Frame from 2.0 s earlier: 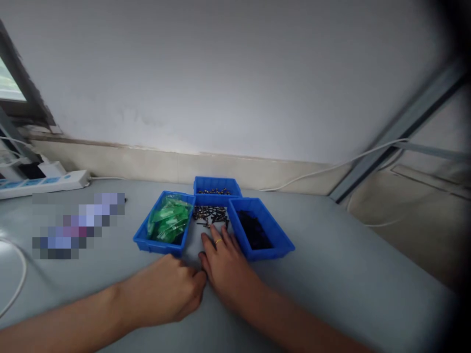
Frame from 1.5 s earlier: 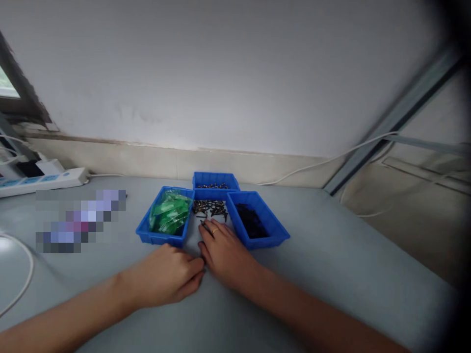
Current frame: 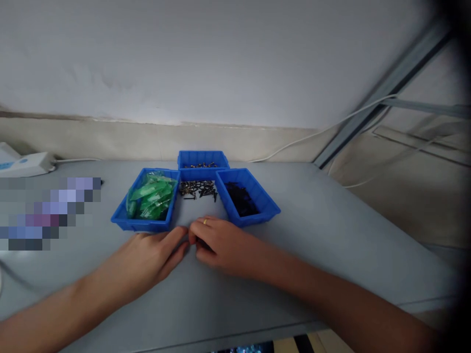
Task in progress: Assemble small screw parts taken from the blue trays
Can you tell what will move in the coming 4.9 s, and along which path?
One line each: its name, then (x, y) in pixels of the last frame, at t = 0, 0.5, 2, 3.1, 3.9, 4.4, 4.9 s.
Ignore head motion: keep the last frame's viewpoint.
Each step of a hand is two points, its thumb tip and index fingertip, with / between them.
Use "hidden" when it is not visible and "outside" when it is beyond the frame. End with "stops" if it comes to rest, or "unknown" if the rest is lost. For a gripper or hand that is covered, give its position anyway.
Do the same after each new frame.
right hand: (200, 246)/(197, 248) (198, 248)/(189, 232) (192, 243)/(199, 244) stops

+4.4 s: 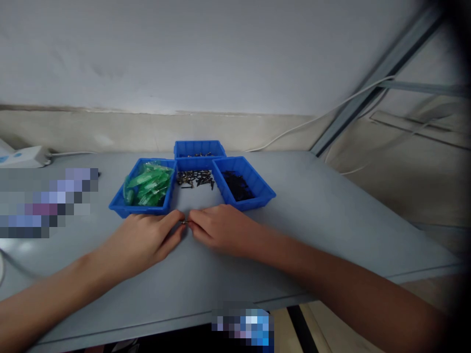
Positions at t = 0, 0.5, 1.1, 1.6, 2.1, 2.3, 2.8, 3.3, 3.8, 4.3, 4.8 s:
left hand: (181, 228)/(178, 226) (182, 230)/(178, 228) (181, 231)/(175, 233) (182, 231)/(175, 234) (182, 232)/(174, 234) (182, 231)/(175, 233) (182, 232)/(174, 235) (182, 231)/(174, 233) (181, 230)/(176, 228) (183, 231)/(181, 225) (183, 231)/(181, 225)

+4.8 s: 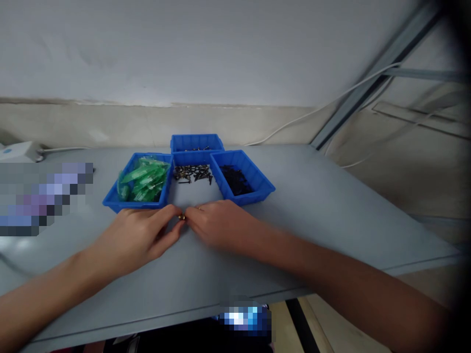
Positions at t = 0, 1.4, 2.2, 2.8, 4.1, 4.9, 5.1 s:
left hand: (179, 227)/(177, 221) (179, 227)/(173, 224) (180, 227)/(178, 220) (178, 225)/(172, 225) (179, 225)/(173, 224) (179, 222)/(169, 226) (178, 223)/(170, 226)

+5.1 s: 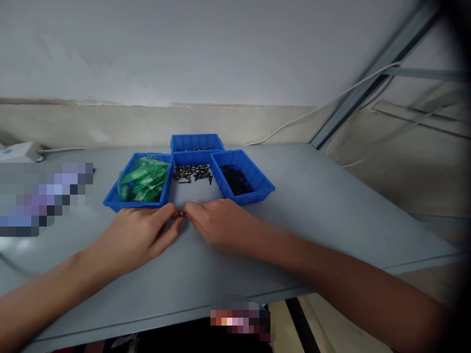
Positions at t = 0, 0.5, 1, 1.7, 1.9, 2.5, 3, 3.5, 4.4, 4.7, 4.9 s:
right hand: (195, 217)/(193, 220) (192, 216)/(193, 219) (190, 218)/(194, 220) (192, 220)/(190, 224) (191, 221)/(190, 228) (187, 222)/(194, 222) (195, 214)/(192, 219) (184, 217)/(188, 227) (186, 220)/(192, 224) (191, 217)/(196, 219) (193, 218)/(194, 221)

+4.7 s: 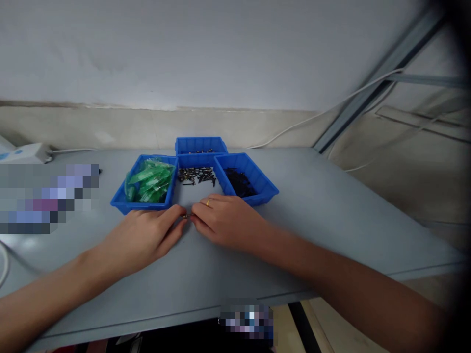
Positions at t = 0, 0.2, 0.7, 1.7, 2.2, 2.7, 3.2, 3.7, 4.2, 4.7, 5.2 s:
small black screw: (189, 217) (190, 217) (189, 216) (190, 219) (190, 219) (188, 216) (190, 218) (197, 195) hidden hidden hidden
small brass threaded fitting: (185, 216) (186, 216) (186, 215) (186, 218) (187, 217) (185, 216) (187, 218) (194, 194) hidden hidden hidden
left hand: (183, 224)/(179, 223) (184, 224)/(181, 222) (184, 225)/(183, 219) (185, 224)/(177, 231) (185, 226)/(182, 223) (182, 223)/(183, 218) (185, 222)/(181, 222) (174, 223)/(176, 228) (184, 234)/(179, 242) stops
right hand: (196, 219)/(200, 221) (197, 219)/(198, 223) (191, 223)/(194, 228) (200, 220)/(201, 224) (190, 222)/(194, 232) (193, 220)/(199, 225) (194, 222)/(197, 226) (195, 198)/(203, 207) (203, 149)/(207, 148) (190, 174)/(186, 174) (187, 173)/(183, 176)

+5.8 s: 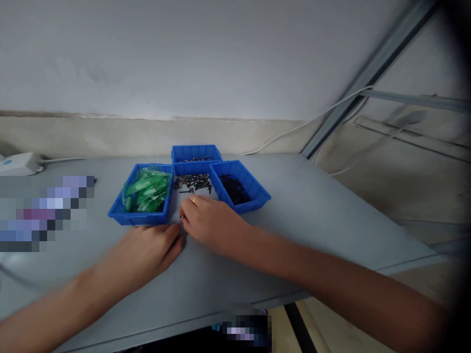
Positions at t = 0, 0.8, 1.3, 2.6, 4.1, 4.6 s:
small dark metal screw part: hidden (185, 233) hidden (185, 228) (189, 226) (188, 224)
right hand: (185, 217)/(187, 222) (192, 232)/(188, 234) (190, 235)/(189, 232) (189, 236)/(203, 239) (190, 233)/(195, 235) (191, 228)/(200, 236)

